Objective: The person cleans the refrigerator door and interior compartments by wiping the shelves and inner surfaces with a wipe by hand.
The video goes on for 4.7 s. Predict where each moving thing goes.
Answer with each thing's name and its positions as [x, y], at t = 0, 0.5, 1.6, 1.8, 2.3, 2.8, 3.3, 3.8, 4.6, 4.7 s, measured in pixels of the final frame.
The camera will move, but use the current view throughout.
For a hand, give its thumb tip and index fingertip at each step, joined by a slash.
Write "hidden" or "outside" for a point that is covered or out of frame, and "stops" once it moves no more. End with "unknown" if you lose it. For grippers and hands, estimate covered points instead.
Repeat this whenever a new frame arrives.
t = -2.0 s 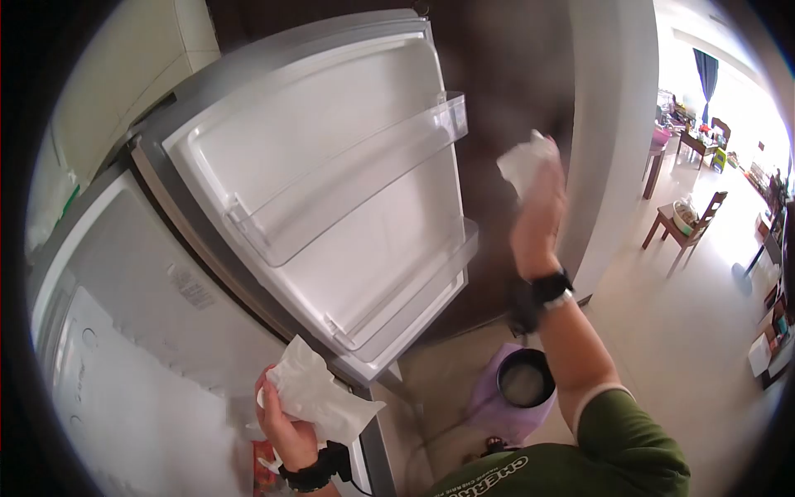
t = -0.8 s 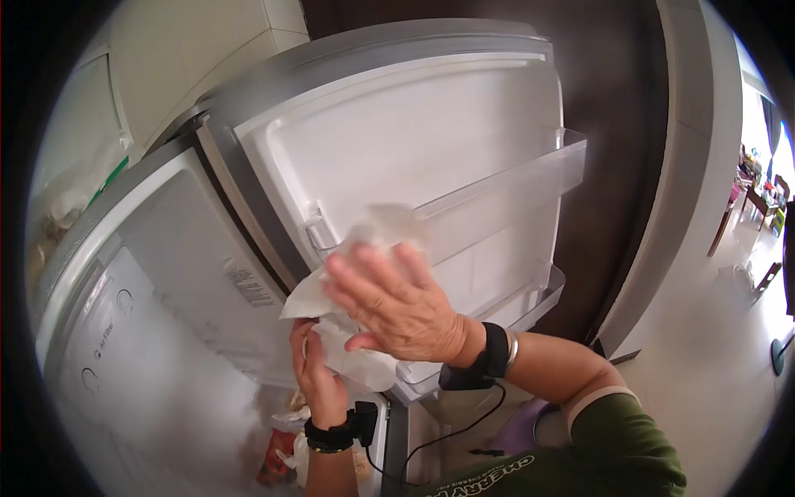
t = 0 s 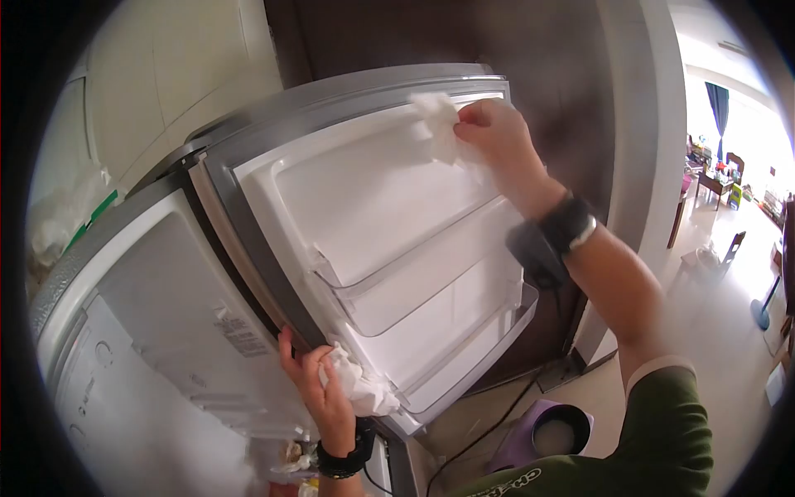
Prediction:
white paper wipe: [441, 127] [432, 128] [475, 138] [473, 159] [456, 198] [352, 273] [388, 241] [409, 230] [432, 214] [415, 206]
white paper wipe: [360, 385] [357, 390] [366, 371] [380, 371] stops
left hand: [321, 362]/[326, 351] [326, 363]/[332, 357] [352, 360]/[355, 354] [366, 357]/[369, 344] [366, 363]/[361, 354] [366, 356]/[364, 349] [363, 356]/[368, 348] [365, 358]/[367, 349] [363, 352]/[367, 345] [364, 350]/[366, 343]
right hand: [461, 131]/[459, 123] [416, 139]/[415, 137] [477, 141]/[473, 132] [478, 166]/[478, 154] [472, 208]/[474, 205] [367, 269]/[366, 266] [402, 239]/[407, 238] [412, 232]/[427, 229] [442, 212]/[444, 215] [416, 212]/[413, 214]

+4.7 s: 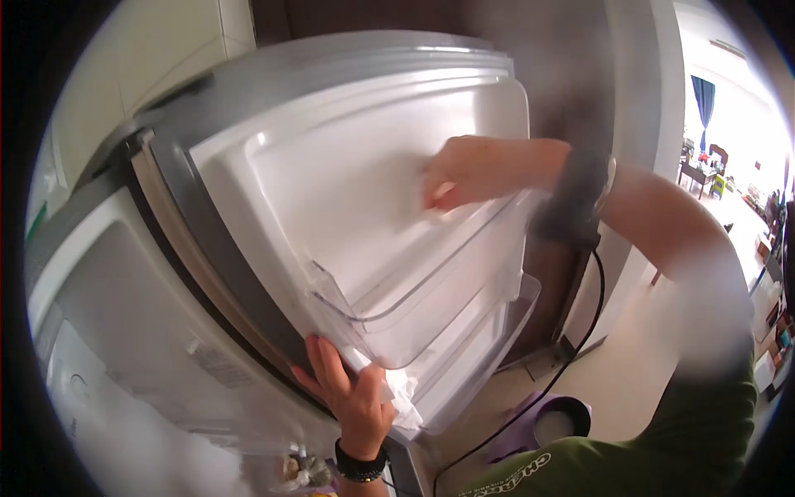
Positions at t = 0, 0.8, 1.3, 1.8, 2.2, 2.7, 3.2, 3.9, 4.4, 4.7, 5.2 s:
white paper wipe: [436, 199] [487, 104] [367, 159] [493, 84] [527, 141] [525, 229] [478, 228] [490, 292] [436, 355] [452, 353] [479, 350]
white paper wipe: [401, 398] [404, 399] [405, 394] [398, 388] [408, 388] [400, 383] [401, 383] [398, 386] [397, 379] stops
left hand: [376, 377]/[377, 367] [374, 386]/[374, 372] [376, 383]/[373, 371] [368, 375]/[370, 361] [376, 385]/[372, 366] [363, 374]/[364, 363] [367, 373]/[365, 364] [359, 381]/[366, 359] [355, 382]/[367, 360] [360, 382]/[369, 354] [374, 366]/[376, 355]
right hand: [438, 206]/[433, 208] [495, 119]/[494, 117] [393, 159]/[392, 155] [499, 90]/[496, 90] [524, 133]/[516, 134] [528, 227]/[526, 226] [454, 240]/[458, 230] [493, 289]/[493, 289] [452, 361]/[448, 361] [423, 404]/[417, 406] [486, 348]/[485, 345]

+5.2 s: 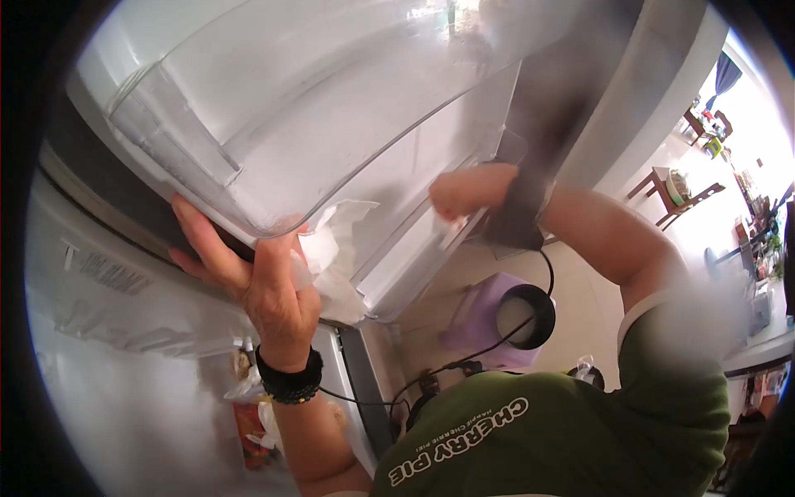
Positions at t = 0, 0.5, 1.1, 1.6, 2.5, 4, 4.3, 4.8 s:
white paper wipe: [445, 219] [483, 172] [373, 298] [476, 140] [500, 180] [528, 166] [421, 271] [463, 196]
white paper wipe: [330, 258] [326, 278] [332, 264] [332, 265] [318, 273] [337, 246] stops
left hand: [291, 242]/[295, 224] [279, 270]/[282, 225] [279, 274]/[282, 229] [276, 264]/[283, 226] [292, 244]/[290, 227] [280, 232]/[275, 212] [281, 239]/[276, 222] [275, 233]/[269, 213]
right hand: [454, 218]/[452, 214] [482, 162]/[481, 161] [373, 285]/[374, 279] [482, 143]/[480, 142] [508, 182]/[504, 178] [527, 178]/[534, 172] [427, 290]/[428, 283] [474, 194]/[464, 185]

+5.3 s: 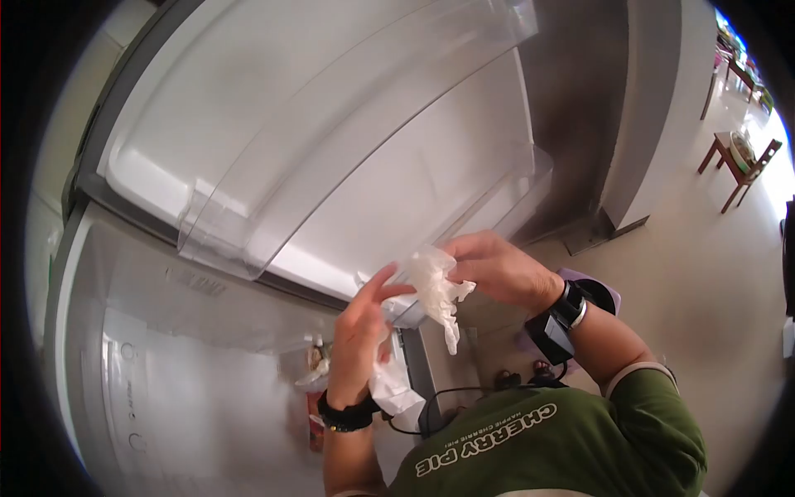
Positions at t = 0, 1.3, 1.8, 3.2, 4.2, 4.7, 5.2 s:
white paper wipe: [436, 286] [414, 250] [501, 113] [466, 47] [274, 239] [465, 72] [484, 133]
white paper wipe: [393, 385] [430, 345] [385, 328] [332, 306] [330, 319] [336, 316] [339, 312]
left hand: [381, 301]/[392, 271] [410, 265]/[407, 254] [347, 287]/[334, 269] [299, 269]/[255, 264] [303, 265]/[243, 255] stops
right hand: [448, 272]/[429, 273] [467, 253]/[450, 239] [517, 123]/[497, 111] [510, 24]/[463, 7] [324, 157]/[255, 196] [446, 77]/[446, 58] [450, 150]/[469, 126]

